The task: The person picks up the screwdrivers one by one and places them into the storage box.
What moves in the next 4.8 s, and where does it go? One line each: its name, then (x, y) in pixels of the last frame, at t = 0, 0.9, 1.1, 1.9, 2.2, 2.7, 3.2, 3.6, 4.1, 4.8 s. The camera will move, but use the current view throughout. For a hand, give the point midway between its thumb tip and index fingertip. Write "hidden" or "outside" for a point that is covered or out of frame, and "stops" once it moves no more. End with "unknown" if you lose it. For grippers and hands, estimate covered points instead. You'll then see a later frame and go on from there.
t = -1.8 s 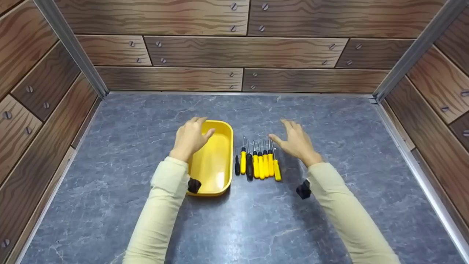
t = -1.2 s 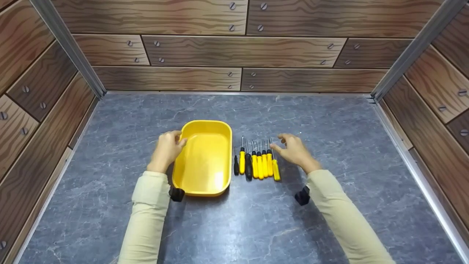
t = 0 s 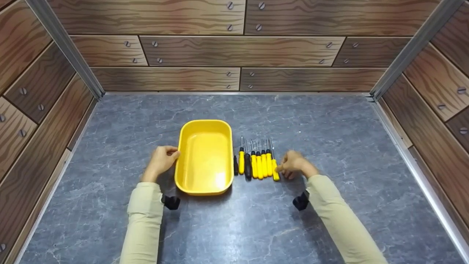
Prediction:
yellow plastic storage box: (205, 158) (209, 156) (210, 155) (210, 155) (211, 155) (212, 159) (212, 160) stops
all-yellow-handled screwdriver: (275, 164) (275, 164) (275, 164) (273, 156) (268, 154) (260, 154) (255, 153) (245, 153) (238, 154) (230, 154)
left hand: (188, 153) (192, 155) (193, 158) stops
right hand: (284, 174) (283, 175) (283, 175) (283, 168) (278, 167) (272, 167) (265, 167) (257, 167) (250, 167) (242, 167)

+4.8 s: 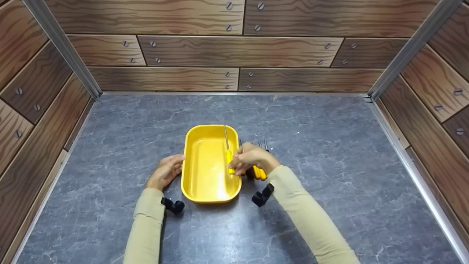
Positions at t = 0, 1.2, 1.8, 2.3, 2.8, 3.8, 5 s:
all-yellow-handled screwdriver: (229, 155) (212, 158) (206, 162) (204, 163) (200, 165) (195, 168) (196, 169)
right hand: (241, 168) (221, 172) (215, 176) (213, 176) (209, 177) (204, 180) (207, 174)

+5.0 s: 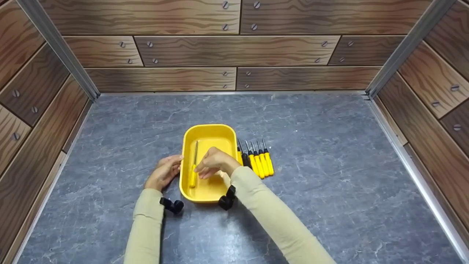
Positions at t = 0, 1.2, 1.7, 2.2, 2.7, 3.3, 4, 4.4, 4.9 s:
right hand: (205, 174) (218, 164) (225, 161) (232, 158) (239, 156) (246, 155) (255, 155) (258, 155) (263, 158)

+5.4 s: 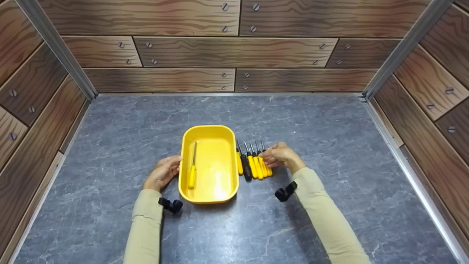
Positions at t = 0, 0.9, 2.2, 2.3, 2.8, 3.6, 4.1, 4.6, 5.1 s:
right hand: (268, 159) (274, 164) (274, 164) (274, 164) (274, 165) (279, 162) (278, 163) (275, 162) (270, 160)

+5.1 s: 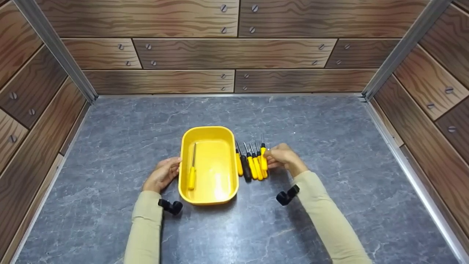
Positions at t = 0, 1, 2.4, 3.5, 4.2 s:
yellow screwdriver with black collar: (264, 154) (253, 152) (233, 152) (218, 156) (214, 156)
right hand: (270, 160) (260, 158) (241, 158) (226, 162) (221, 162)

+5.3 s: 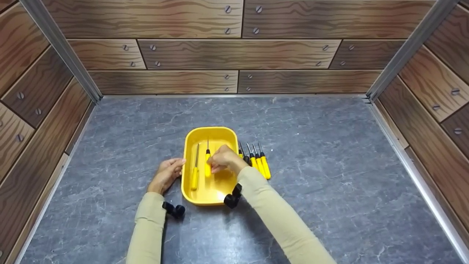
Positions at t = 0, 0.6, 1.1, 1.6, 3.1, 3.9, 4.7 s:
yellow screwdriver with black collar: (208, 160) (205, 162) (205, 164) (200, 166) stops
right hand: (216, 166) (215, 169) (214, 170) (212, 170) (213, 170) (218, 169) (229, 165)

